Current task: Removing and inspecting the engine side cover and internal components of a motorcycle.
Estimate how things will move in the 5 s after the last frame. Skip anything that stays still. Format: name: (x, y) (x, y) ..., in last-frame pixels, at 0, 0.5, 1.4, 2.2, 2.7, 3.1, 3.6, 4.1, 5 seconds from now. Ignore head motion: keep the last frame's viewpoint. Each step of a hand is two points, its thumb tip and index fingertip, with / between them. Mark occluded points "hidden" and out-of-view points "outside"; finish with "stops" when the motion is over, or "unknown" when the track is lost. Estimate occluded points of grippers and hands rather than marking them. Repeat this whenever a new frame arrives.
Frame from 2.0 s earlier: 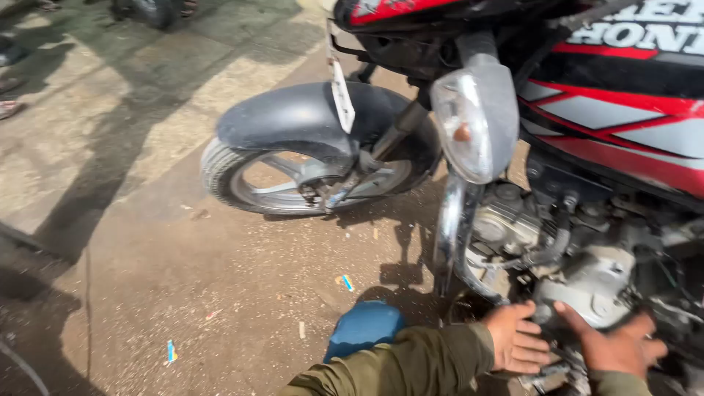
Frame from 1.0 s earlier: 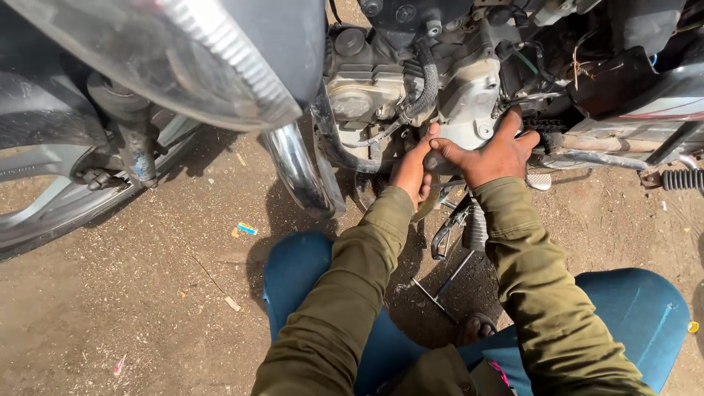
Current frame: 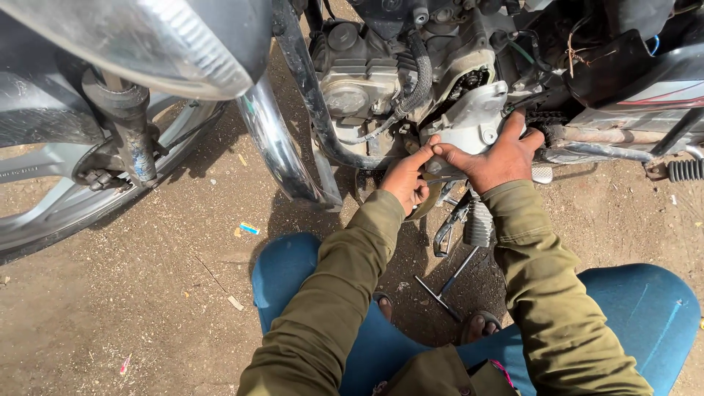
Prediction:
silver engine side cover with stator coils: (470, 126) (472, 127) (460, 142) (449, 139) (449, 134) (450, 133) (448, 133) (440, 127) (435, 136)
left hand: (430, 141)/(434, 153) (432, 143)/(440, 147) (426, 138)/(428, 159) (425, 137)/(424, 146) (427, 130)/(429, 140) (429, 129)/(424, 141) (425, 134)/(413, 137) (407, 128)/(416, 142) (397, 137)/(408, 157)
right hand: (440, 152)/(521, 114) (441, 155)/(526, 111) (431, 170)/(520, 119) (490, 113)/(492, 130) (485, 110)/(494, 124) (486, 115)/(486, 118) (483, 112)/(491, 119) (469, 111)/(500, 120) (462, 137)/(477, 122)

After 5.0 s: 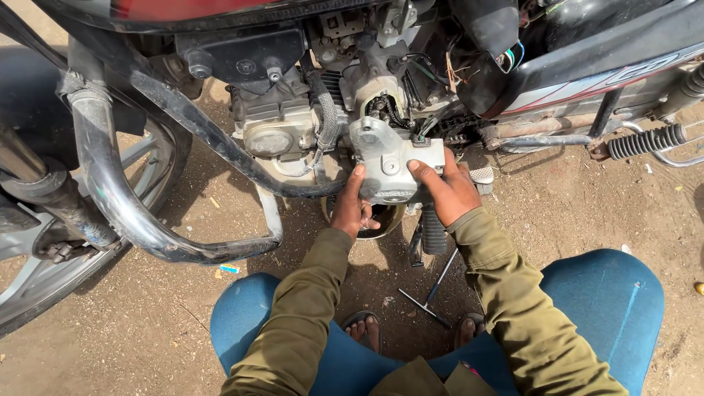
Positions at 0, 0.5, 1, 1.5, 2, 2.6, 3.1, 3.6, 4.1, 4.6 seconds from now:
silver engine side cover with stator coils: (395, 163) (388, 176) (365, 203) (462, 217) (495, 198) (541, 185) (566, 177) (557, 178) (561, 187) (561, 187)
round metal flywheel rotor: hidden (396, 151) (396, 151) (396, 151) (396, 151) (396, 151) (396, 151) (396, 151) (396, 151) (358, 165)
left hand: (357, 169)/(377, 184) (350, 168)/(377, 184) (325, 176)/(346, 179) (430, 253)/(398, 194) (460, 251)/(437, 204) (499, 285)/(484, 225) (518, 266)/(513, 220) (530, 277)/(518, 223) (513, 293)/(516, 265) (461, 326)/(455, 320)
right hand: (414, 165)/(432, 144) (401, 195)/(437, 169) (375, 227)/(420, 186) (528, 191)/(484, 166) (569, 170)/(506, 155) (628, 188)/(596, 165) (631, 183)/(613, 156) (618, 172)/(587, 154) (629, 201)/(647, 193) (369, 175)/(427, 144)

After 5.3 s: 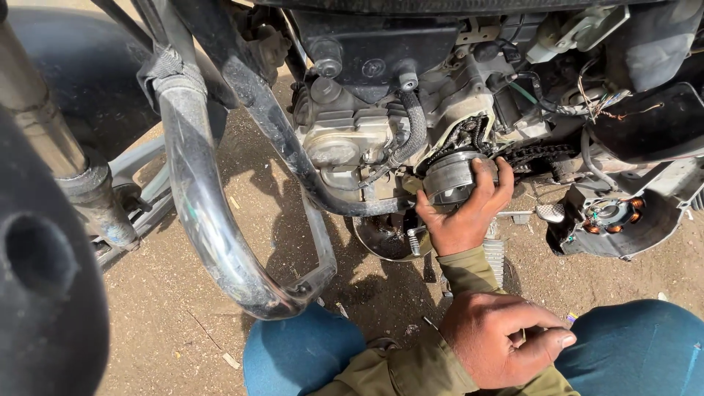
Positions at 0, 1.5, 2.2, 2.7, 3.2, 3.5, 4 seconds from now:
round metal flywheel rotor: (456, 177) (471, 178) (465, 181) (461, 178) (463, 174) (466, 182) (466, 182)
left hand: (570, 339)/(558, 337) (607, 337)/(590, 337) (609, 338)/(594, 336) (613, 340)/(597, 339) (621, 343)/(602, 343) (624, 347)/(614, 340) (642, 358)/(632, 346)
right hand: (421, 192)/(483, 159) (439, 182)/(517, 168) (433, 187)/(507, 160) (433, 189)/(496, 159) (434, 183)/(514, 158) (475, 232)/(562, 188) (558, 263)/(539, 230)

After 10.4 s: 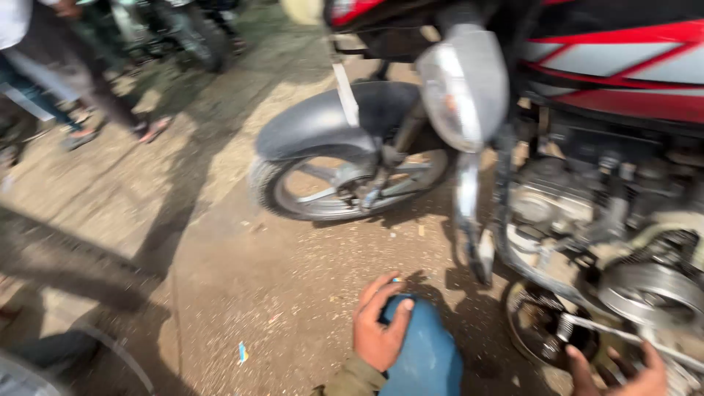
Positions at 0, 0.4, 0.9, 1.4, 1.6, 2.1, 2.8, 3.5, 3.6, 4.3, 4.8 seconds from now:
round metal flywheel rotor: (649, 295) (649, 295) (649, 295) (649, 295) (638, 272) (634, 272) (628, 272) (623, 274) (623, 276) (619, 276) (629, 281)
left hand: (410, 302)/(404, 285) (414, 278)/(393, 241) (480, 274)/(471, 242) (483, 274)/(476, 249) (482, 274)/(476, 251) (485, 276)/(473, 254) (490, 277)/(474, 254) (489, 278)/(479, 249) (489, 280)/(479, 251) (488, 280)/(475, 253) (483, 281)/(472, 258)

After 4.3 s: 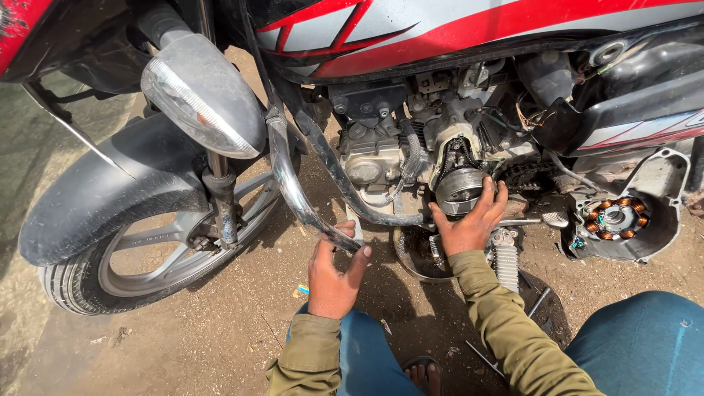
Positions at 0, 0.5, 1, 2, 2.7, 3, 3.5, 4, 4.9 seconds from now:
left hand: (367, 247)/(349, 228) (365, 249)/(350, 233) (366, 249)/(352, 235) (361, 248)/(348, 236) (353, 250)/(345, 238) (354, 252)/(346, 239) (356, 250)/(347, 239) (359, 249)/(352, 240) (362, 252)/(354, 241)
right hand: (433, 209)/(490, 179) (479, 214)/(517, 200) (443, 201)/(505, 173) (434, 191)/(499, 184) (560, 209)/(494, 212) (544, 217)/(505, 203) (447, 295)/(449, 270) stops

